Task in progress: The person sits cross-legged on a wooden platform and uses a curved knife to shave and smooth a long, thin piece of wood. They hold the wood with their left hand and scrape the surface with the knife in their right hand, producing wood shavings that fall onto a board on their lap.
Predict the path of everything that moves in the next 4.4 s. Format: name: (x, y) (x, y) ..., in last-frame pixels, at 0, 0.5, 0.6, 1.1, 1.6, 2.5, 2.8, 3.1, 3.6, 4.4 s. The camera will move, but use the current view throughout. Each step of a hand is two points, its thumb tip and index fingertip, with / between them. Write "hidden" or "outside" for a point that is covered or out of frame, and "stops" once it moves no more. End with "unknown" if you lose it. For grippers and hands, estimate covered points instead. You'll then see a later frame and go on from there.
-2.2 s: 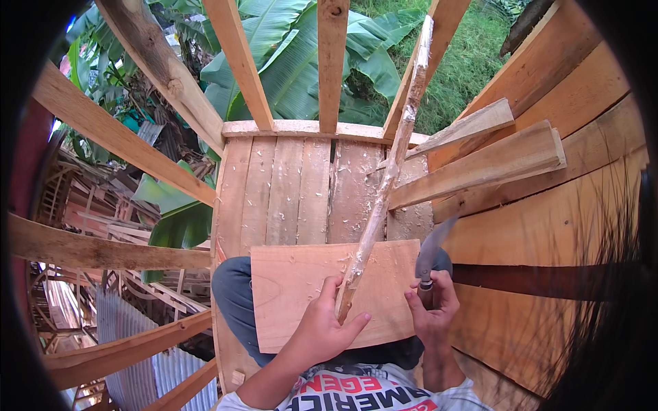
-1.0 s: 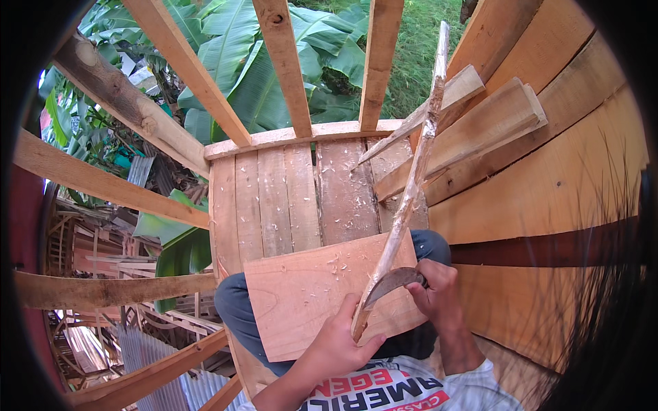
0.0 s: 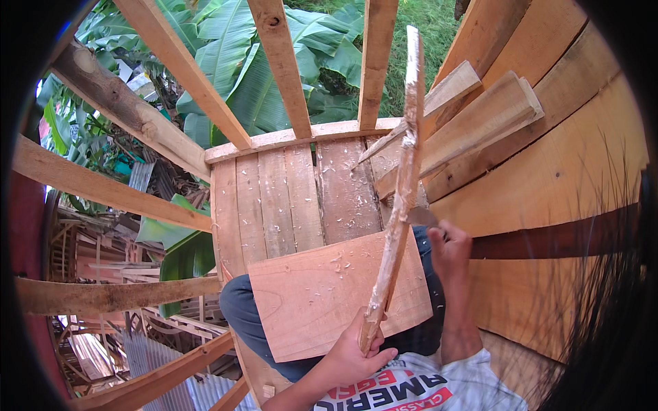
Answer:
long thin wooden slat with a knot: (405, 191) (400, 193) (408, 191) (414, 203) (401, 209) (404, 211) (405, 212) (402, 208) (377, 172) (405, 186)
curved knife with dark handle: (427, 220) (420, 241) (416, 240) (432, 234) (428, 240) (431, 243) (427, 250) (420, 249) (422, 259) (403, 278)
left hand: (396, 349)/(386, 316) (390, 347)/(391, 314) (393, 342)/(390, 310) (332, 385)/(360, 332) outside/(383, 410) outside/(393, 410) (364, 320)/(356, 298) (383, 343)/(392, 333) (366, 313)/(351, 291) (377, 329)/(363, 304)
right hand: (424, 228)/(442, 242) (411, 264)/(401, 268) (398, 270)/(389, 266) (399, 267)/(396, 255) (395, 272)/(393, 261) (398, 277)/(395, 263) (399, 286)/(394, 268) (390, 286)/(383, 268) (418, 276)/(402, 292) (401, 282)/(429, 269)

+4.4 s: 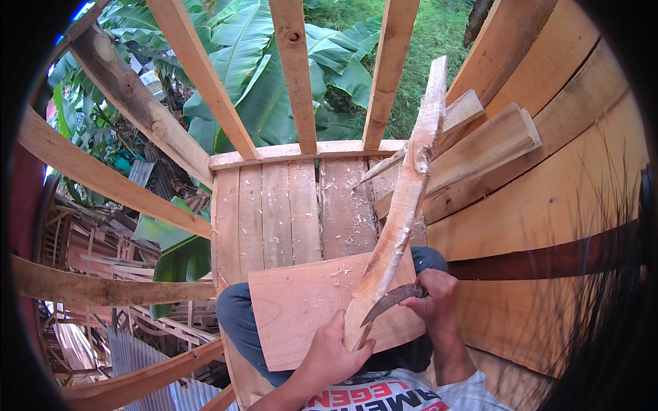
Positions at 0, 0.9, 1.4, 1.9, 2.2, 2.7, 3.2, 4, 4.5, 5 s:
long thin wooden slat with a knot: (406, 206) (264, 193) (353, 213) (374, 213) (387, 227) (381, 221) (391, 221) (385, 221) (395, 216) (375, 197)
curved knife with dark handle: (399, 294) (344, 312) (370, 302) (386, 274) (454, 220) (395, 255) (402, 255) (423, 221) (409, 251) (381, 293)
left hand: (371, 341)/(359, 317) (280, 337)/(272, 321) (346, 348)/(336, 320) (365, 358)/(356, 349) (353, 374)/(346, 363) (362, 369)/(353, 360) (364, 368)/(354, 359) (364, 364)/(354, 359) (367, 340)/(341, 325) (349, 333)/(328, 315)
right hand: (397, 297)/(424, 286) (352, 321)/(376, 316) (369, 313)/(396, 304) (379, 287)/(418, 274) (444, 228)/(460, 246) (382, 270)/(420, 263) (395, 263)/(427, 263) (421, 244)/(434, 259) (372, 287)/(379, 266) (383, 303)/(405, 305)

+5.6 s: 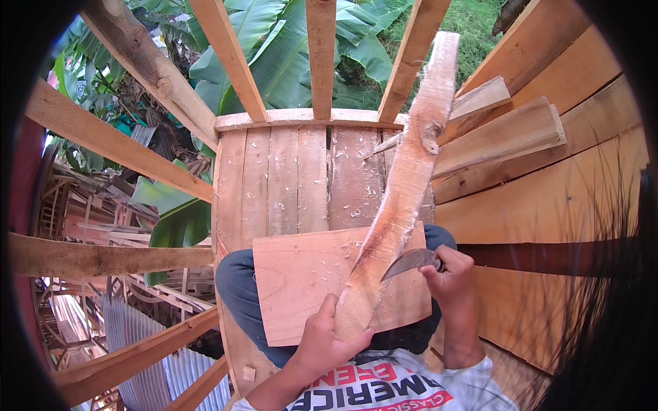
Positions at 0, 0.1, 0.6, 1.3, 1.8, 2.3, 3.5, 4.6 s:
long thin wooden slat with a knot: (407, 187) (397, 185) (400, 198) (402, 203) (377, 200) (397, 209) (419, 223) (380, 211)
curved knife with dark handle: (416, 258) (397, 275) (417, 251) (406, 263) (394, 295) (408, 271) (470, 199) (391, 254)
left hand: (372, 329)/(348, 306) (370, 328)/(349, 301) (381, 339)/(362, 311) (377, 348)/(361, 316) (364, 344)/(352, 308) (377, 358)/(365, 318) (370, 378)/(368, 334) (350, 362)/(360, 323)
right hand: (412, 271)/(437, 267) (395, 287)/(425, 279) (413, 260)/(443, 254) (404, 274)/(439, 268) (390, 306)/(420, 294) (399, 282)/(433, 269) (460, 209)/(470, 233) (380, 263)/(425, 254)

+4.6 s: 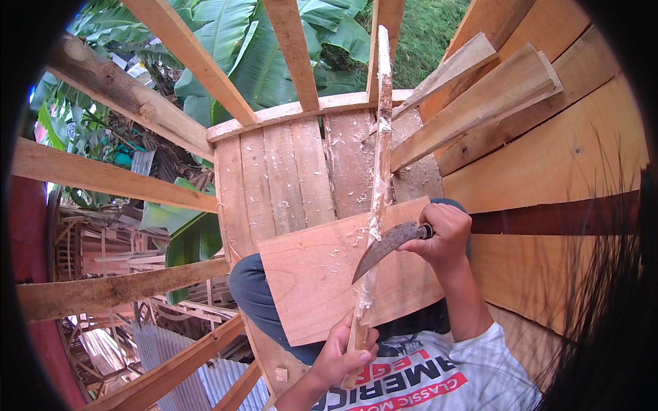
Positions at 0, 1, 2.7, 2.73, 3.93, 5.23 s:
long thin wooden slat with a knot: (379, 193) (374, 189) (375, 196) (376, 194) (374, 194) (405, 157)
curved knife with dark handle: (399, 235) (376, 281) (389, 253) (385, 275) (505, 190) (419, 228)
left hand: (369, 354)/(377, 311) (348, 347)/(349, 301) (350, 346)/(353, 305) (351, 346)/(353, 306) (348, 345)/(355, 308) (370, 321)/(338, 297)
right hand: (389, 247)/(434, 231) (403, 298)/(402, 292) (407, 278)/(403, 270) (408, 277)/(404, 269) (474, 213)/(472, 210) (418, 238)/(445, 239)

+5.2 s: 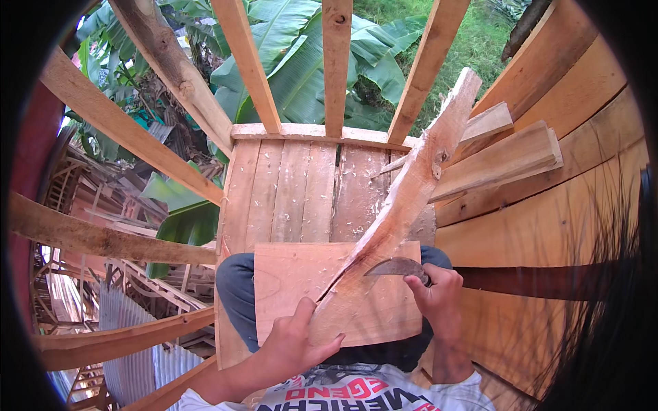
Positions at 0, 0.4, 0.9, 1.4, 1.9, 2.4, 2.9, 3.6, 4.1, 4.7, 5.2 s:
long thin wooden slat with a knot: (407, 200) (390, 200) (393, 207) (386, 202) (411, 215) (404, 210) (408, 211) (402, 213) (427, 245) (383, 215) (382, 218)
curved knife with dark handle: (404, 266) (381, 285) (404, 260) (435, 239) (407, 272) (381, 295) (383, 293) (378, 298) (455, 235) (367, 306) (367, 304)
left hand: (341, 338)/(317, 309) (341, 336)/(316, 311) (347, 340)/(323, 316) (343, 346)/(321, 319) (355, 336)/(341, 321) (361, 341)/(365, 331) (364, 350)/(367, 338) (348, 351)/(352, 331) (359, 367)/(360, 348) (343, 346)/(340, 328) (343, 355)/(340, 334)
right hand: (401, 274)/(426, 282) (377, 295)/(403, 297) (395, 270)/(425, 273) (425, 250)/(440, 265) (371, 287)/(367, 279) (373, 305)/(393, 301) (374, 301)/(410, 290) (373, 309)/(400, 304) (440, 251)/(451, 268) (363, 318)/(398, 306) (363, 313)/(405, 299)

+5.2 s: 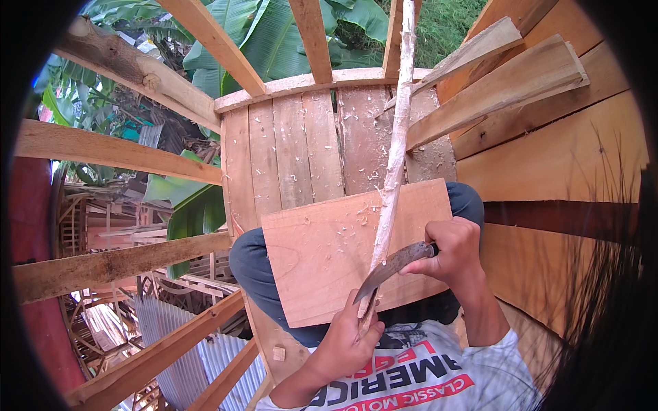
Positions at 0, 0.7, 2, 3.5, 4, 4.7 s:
long thin wooden slat with a knot: (397, 159) (384, 148) (424, 181) (429, 180) (404, 167) (410, 174)
curved knife with dark handle: (398, 261) (386, 265) (483, 145) (470, 156) (396, 266) (488, 155)
left hand: (379, 323)/(373, 300) (370, 329)/(368, 309) (381, 350)/(381, 333) (385, 355)/(386, 335) (381, 345)/(380, 322) (372, 357)/(375, 334)
right hand: (395, 273)/(438, 248) (385, 279)/(419, 261) (463, 166)/(474, 187) (463, 192)/(469, 211) (394, 284)/(430, 259) (466, 176)/(472, 198)

